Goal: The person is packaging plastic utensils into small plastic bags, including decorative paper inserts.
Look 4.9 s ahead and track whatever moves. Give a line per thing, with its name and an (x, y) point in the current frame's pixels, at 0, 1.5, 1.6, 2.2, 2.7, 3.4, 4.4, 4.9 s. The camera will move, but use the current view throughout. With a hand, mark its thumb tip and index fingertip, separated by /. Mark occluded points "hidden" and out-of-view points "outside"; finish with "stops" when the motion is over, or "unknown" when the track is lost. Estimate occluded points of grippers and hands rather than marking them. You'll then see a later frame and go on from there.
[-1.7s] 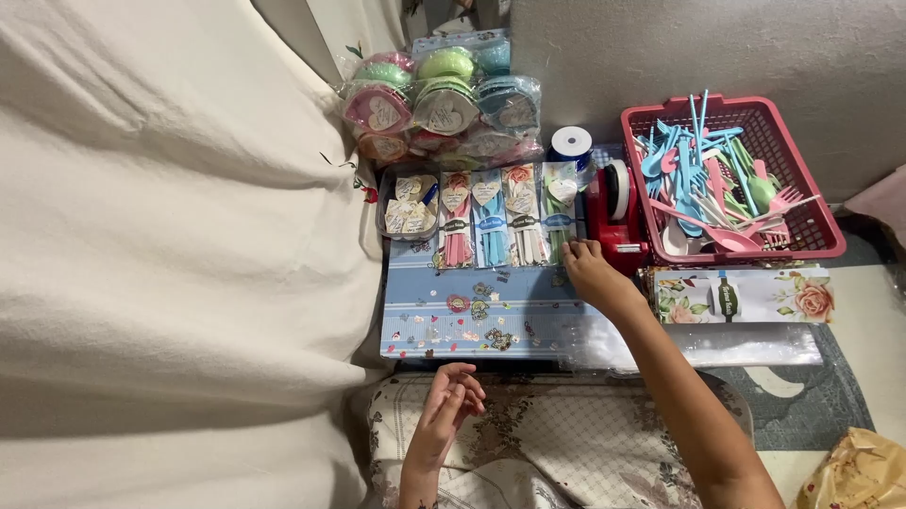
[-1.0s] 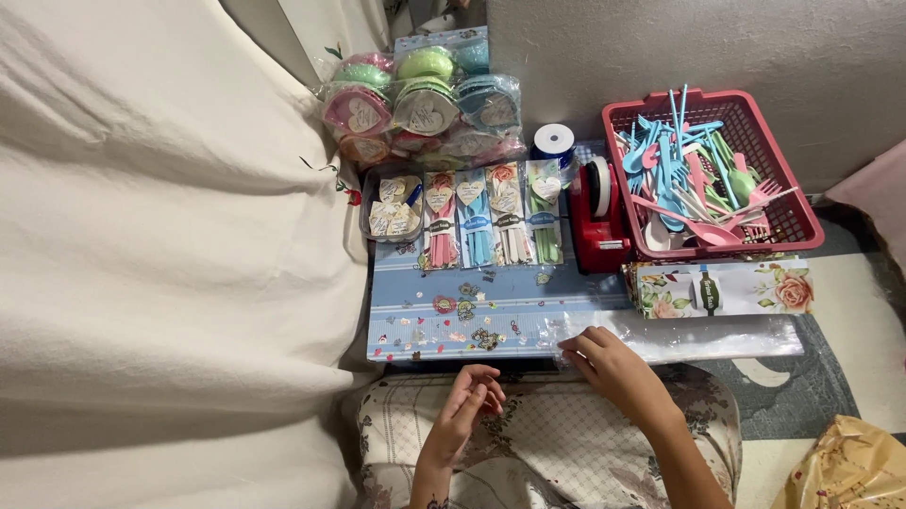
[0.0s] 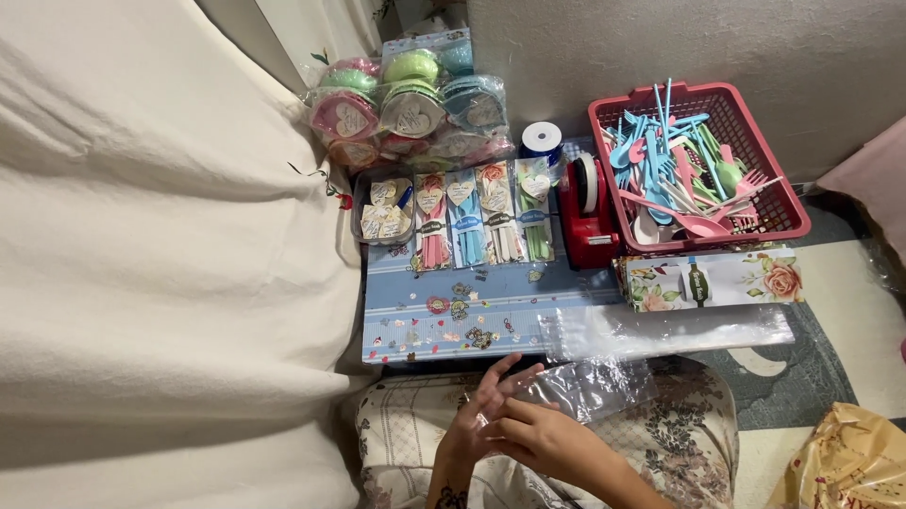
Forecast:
clear plastic bag: (573, 392) (489, 348) (480, 338) (449, 293) stops
rose-print paper insert: (713, 280) (713, 280) (713, 280) (713, 280) (713, 280) (716, 279) (605, 346) (588, 354)
left hand: (497, 383)/(522, 356) (536, 411)/(545, 370) (542, 385)/(546, 368) (499, 321)/(497, 321) (504, 321)/(501, 323) (502, 322)/(501, 324) (498, 323)/(494, 323) (495, 321)/(492, 324)
right hand: (492, 447)/(487, 434) (553, 372)/(550, 366) (549, 368)/(543, 361) (718, 252)/(711, 231) (707, 222)/(707, 234) (690, 310)/(676, 254) (567, 362)/(576, 302) (552, 374)/(558, 314)

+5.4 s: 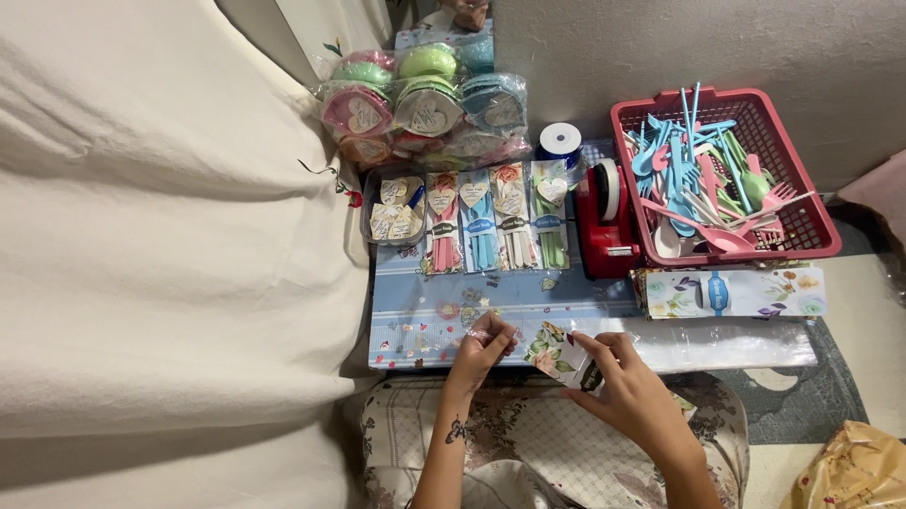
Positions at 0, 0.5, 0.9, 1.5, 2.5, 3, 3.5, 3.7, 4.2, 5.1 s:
clear plastic bag: (460, 301) (459, 301) (458, 302) (460, 304) (465, 309) (473, 310) (487, 306) (490, 308) (509, 314) (504, 340)
rose-print paper insert: (607, 378) (613, 377) (611, 381) (614, 377) (569, 368) (550, 374) (540, 357) (533, 351) (522, 324) (513, 345)
left hand: (512, 331)/(505, 337) (513, 332)/(507, 334) (512, 332)/(506, 334) (518, 335)/(513, 334) (517, 335)/(513, 337) (509, 324)/(506, 315) (521, 337)/(511, 304) (514, 331)/(515, 328) (522, 343)/(525, 325) (472, 317)/(481, 290)
right hand: (565, 395)/(573, 333) (577, 397)/(584, 335) (572, 398)/(580, 337) (575, 397)/(581, 332) (557, 377)/(552, 331) (566, 395)/(548, 353) (553, 388)/(542, 349) (559, 427)/(546, 359) (567, 389)/(566, 333) (585, 390)/(576, 358)

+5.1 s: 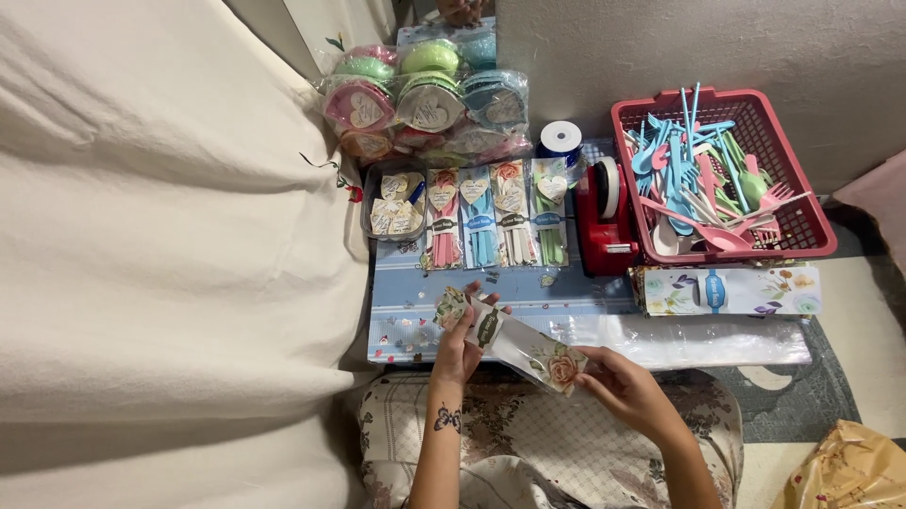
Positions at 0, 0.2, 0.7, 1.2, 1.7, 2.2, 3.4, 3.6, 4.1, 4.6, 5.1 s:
rose-print paper insert: (511, 339) (512, 344) (499, 340) (499, 346) (494, 335) (493, 336) (491, 338) (486, 335) (486, 333) (483, 328) (480, 327)
pink plastic spoon: (697, 225) (697, 225) (697, 225) (697, 225) (697, 225) (697, 225) (697, 225) (697, 225) (700, 225) (745, 212) (642, 368)
left hand: (472, 311)/(480, 286) (475, 312)/(486, 292) (472, 308)/(487, 292) (473, 308)/(487, 292) (481, 313)/(491, 292) (473, 319)/(491, 303) (494, 341)/(500, 308) (490, 337)/(497, 306) (489, 331)/(493, 301) (483, 324)/(484, 296) (480, 330)/(484, 296)
right hand: (583, 385)/(573, 353) (584, 393)/(572, 358) (553, 396)/(547, 383) (554, 417)/(538, 380) (552, 393)/(543, 370) (571, 382)/(549, 370) (589, 383)/(577, 374) (606, 379)/(595, 372) (734, 237)/(740, 234) (799, 228)/(805, 216) (698, 389)/(693, 372)

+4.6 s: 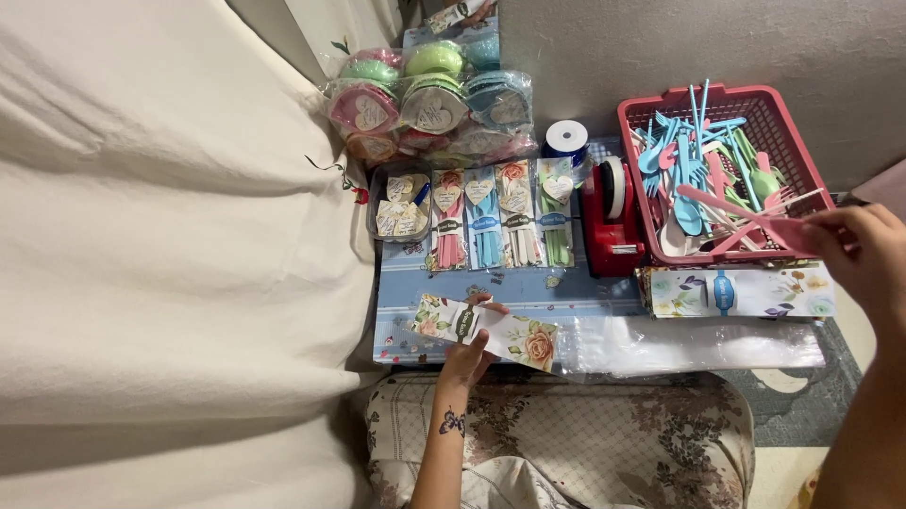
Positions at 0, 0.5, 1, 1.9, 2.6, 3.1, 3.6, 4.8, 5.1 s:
clear plastic bag: (495, 335) (491, 335) (496, 338) (498, 342) (497, 340) (495, 340) (503, 341) (512, 347) (521, 342)
rose-print paper insert: (486, 332) (482, 332) (487, 335) (489, 340) (488, 337) (487, 336) (497, 337) (505, 342) (512, 339)
pink plastic spoon: (750, 216) (645, 374) (577, 365) (521, 353) (499, 343) (494, 340) (492, 342) (486, 342) (494, 338)
left hand: (484, 329)/(487, 300) (481, 336)/(486, 301) (495, 341)/(493, 301) (503, 348)/(505, 323) (499, 345)/(501, 319) (490, 342)/(500, 336) (459, 319)/(491, 300) (469, 317)/(485, 298) (471, 312)/(493, 306)
right hand: (807, 232)/(813, 220) (703, 395)/(698, 378) (636, 391)/(627, 372) (587, 383)/(583, 371) (582, 378)/(577, 361) (581, 389)/(573, 356) (577, 382)/(556, 359) (568, 395)/(551, 384) (609, 388)/(602, 381)

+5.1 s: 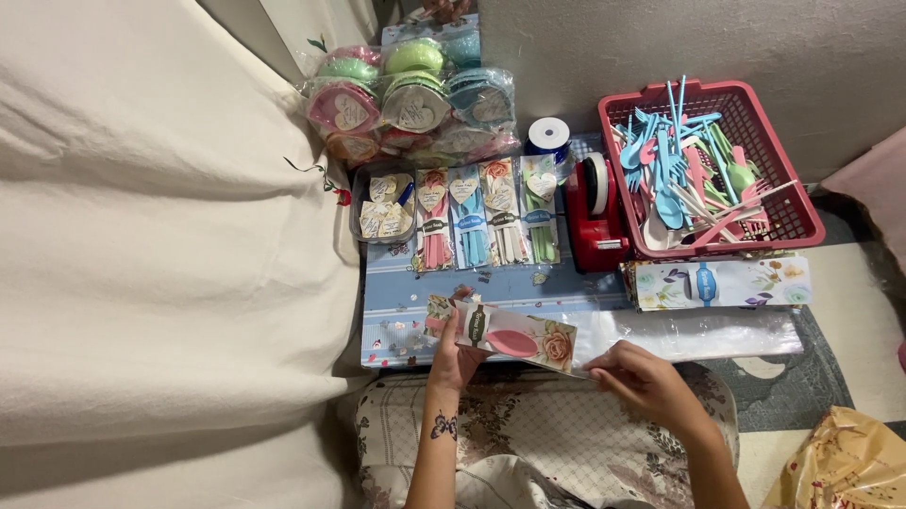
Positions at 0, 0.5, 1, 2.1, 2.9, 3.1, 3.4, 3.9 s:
pink plastic knife: (697, 173) (697, 173) (720, 165) hidden hidden hidden hidden hidden
right hand: (599, 380)/(591, 374) (718, 195)/(717, 189) (718, 179)/(717, 178) (648, 200)/(650, 188) (647, 197)/(651, 191) (650, 195)/(655, 189) (651, 192)/(654, 191) (633, 205)/(680, 212)

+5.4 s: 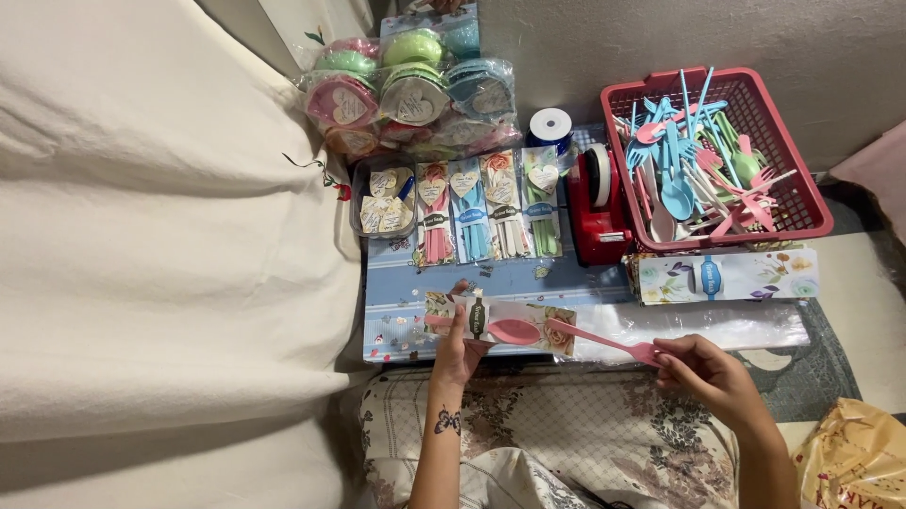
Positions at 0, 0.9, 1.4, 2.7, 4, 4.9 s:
pink plastic fork: (609, 342) (560, 340) (544, 349) (496, 332) stops
left hand: (461, 306)/(470, 282) (473, 314)/(482, 295) (477, 319)/(491, 307) (495, 346)/(465, 315) (468, 313)/(497, 311) (466, 313)/(490, 314)
right hand: (670, 369)/(658, 355) (611, 364)/(613, 359) (606, 361)/(593, 345) (574, 374)/(561, 348) (731, 200)/(722, 190) (660, 196)/(657, 183)

